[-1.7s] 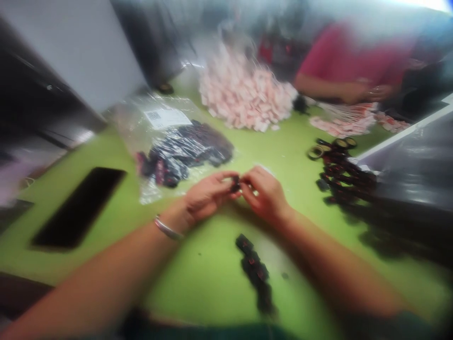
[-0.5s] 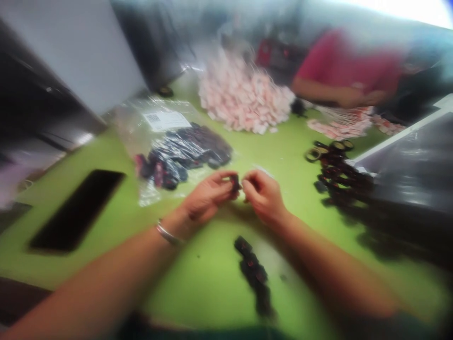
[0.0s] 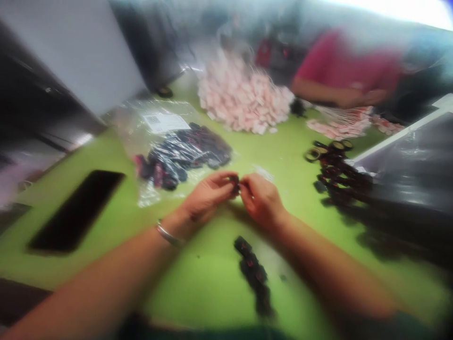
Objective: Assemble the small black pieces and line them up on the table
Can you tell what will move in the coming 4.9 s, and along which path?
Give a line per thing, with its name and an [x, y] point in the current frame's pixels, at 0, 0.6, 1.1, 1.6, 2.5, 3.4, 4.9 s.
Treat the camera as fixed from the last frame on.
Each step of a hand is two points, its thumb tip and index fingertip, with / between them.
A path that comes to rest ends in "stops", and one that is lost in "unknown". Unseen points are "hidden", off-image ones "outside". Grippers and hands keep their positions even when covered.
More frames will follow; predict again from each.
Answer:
small black square piece: [235, 185] [231, 179] [233, 181] [237, 189] [246, 199] stops
left hand: [237, 186]/[236, 175] [233, 181]/[231, 170] [236, 183]/[234, 174] [240, 189]/[241, 181] [246, 199]/[250, 190] stops
right hand: [243, 186]/[240, 190] [243, 188]/[233, 182] [257, 196]/[255, 199] [254, 194]/[253, 200] [250, 198]/[254, 196] [250, 199]/[256, 204] [250, 199]/[255, 202]

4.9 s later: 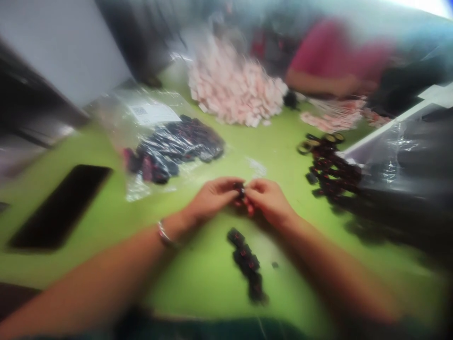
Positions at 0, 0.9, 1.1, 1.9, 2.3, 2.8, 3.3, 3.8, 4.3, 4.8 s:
small black square piece: [241, 192] [242, 192] [242, 194] [242, 191] [236, 189] [223, 246] stops
small black square piece: hidden hidden hidden hidden hidden hidden [226, 180] [236, 188] [237, 190] [239, 191]
left hand: [242, 193]/[245, 183] [242, 196]/[246, 186] [242, 197]/[248, 186] [242, 195]/[246, 184] [239, 194]/[241, 176] [205, 169]/[210, 165] [227, 173]/[232, 169] [238, 190]/[243, 182] [240, 191]/[246, 184] [240, 196]/[246, 186]
right hand: [242, 192]/[248, 195] [244, 193]/[249, 195] [247, 195]/[249, 196] [246, 195]/[249, 196] [242, 184]/[246, 194] [247, 212]/[248, 220] [245, 193]/[246, 197] [245, 189]/[246, 194] [243, 191]/[244, 196] [240, 194]/[250, 192]

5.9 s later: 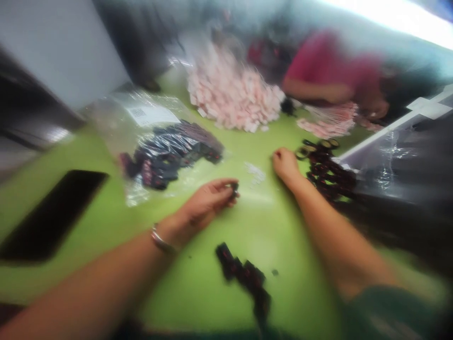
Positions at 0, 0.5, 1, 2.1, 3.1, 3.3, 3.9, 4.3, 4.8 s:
left hand: [236, 190]/[237, 183] [236, 190]/[239, 182] [238, 195]/[236, 184] [237, 193]/[236, 183] [242, 199]/[239, 189] stops
right hand: [275, 156]/[272, 157] [247, 189]/[240, 186] [245, 193]/[235, 181] [240, 191]/[240, 194] [241, 194]/[247, 198] [242, 199]/[246, 199] [241, 195]/[245, 198] [238, 194]/[244, 197] [241, 199]/[244, 198]

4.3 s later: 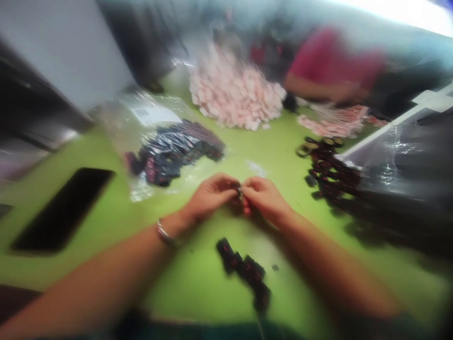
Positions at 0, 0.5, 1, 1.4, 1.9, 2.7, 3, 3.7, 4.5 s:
small black square piece: [239, 192] [239, 192] [233, 187] [229, 240] stops
left hand: [239, 193]/[237, 185] [239, 195]/[239, 187] [241, 196]/[239, 184] [189, 164]/[190, 151] [209, 175]/[206, 166] [210, 178]/[219, 180] [212, 179]/[219, 179] [236, 186]/[237, 180] [239, 190]/[235, 184]
right hand: [239, 191]/[244, 194] [242, 195]/[244, 194] [234, 186]/[241, 196] [233, 231]/[240, 238] [280, 171]/[277, 175] [273, 171]/[269, 172] [271, 172]/[268, 173] [246, 189]/[244, 193] [243, 190]/[244, 194]

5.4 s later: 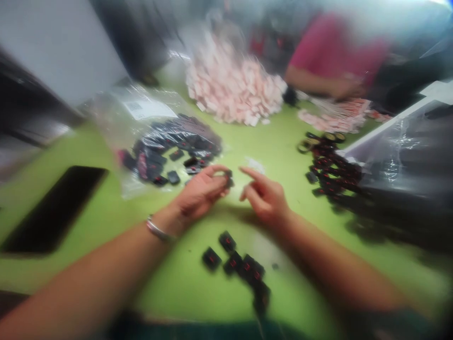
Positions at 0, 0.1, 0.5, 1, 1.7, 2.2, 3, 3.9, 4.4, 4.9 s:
small black square piece: [229, 178] [228, 178] [228, 179] [232, 183] [235, 189] stops
left hand: [231, 180]/[228, 172] [231, 180]/[226, 171] [232, 180]/[227, 172] [235, 184]/[235, 176] [238, 188]/[237, 179] [237, 188]/[236, 179] [237, 188]/[237, 178] [238, 190]/[239, 180] stops
right hand: [249, 187]/[240, 171] [266, 170]/[259, 157] [254, 180]/[253, 182] [251, 179]/[249, 183] [239, 181]/[240, 186] [237, 183]/[238, 186] [238, 184]/[243, 190] [238, 184]/[244, 192] [242, 187]/[245, 192] [241, 188]/[246, 191]

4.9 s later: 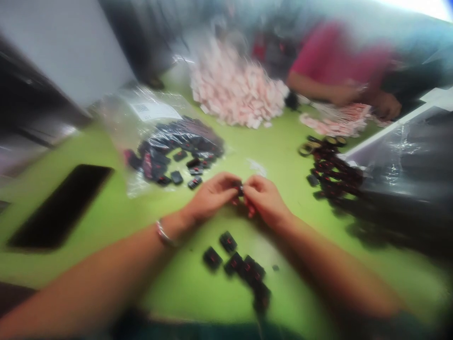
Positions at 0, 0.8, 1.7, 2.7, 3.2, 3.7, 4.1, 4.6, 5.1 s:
small black square piece: [240, 190] [241, 190] [240, 196] [237, 238] stops
small black square piece: [194, 182] [194, 182] [194, 182] [194, 182] [229, 189] [236, 188] [236, 189] [240, 191] [235, 183]
left hand: [240, 191]/[241, 183] [241, 192]/[241, 184] [242, 199]/[240, 181] [210, 172]/[219, 165] [231, 196]/[236, 188] [241, 190]/[246, 181] [239, 191]/[246, 181] [240, 193]/[244, 184] [236, 186]/[238, 178]
right hand: [243, 189]/[248, 192] [242, 189]/[247, 193] [240, 192]/[247, 200] [256, 183]/[254, 185] [252, 181]/[250, 186] [243, 185]/[242, 193] [241, 187]/[242, 193] [238, 192]/[244, 190] [271, 170]/[268, 171]

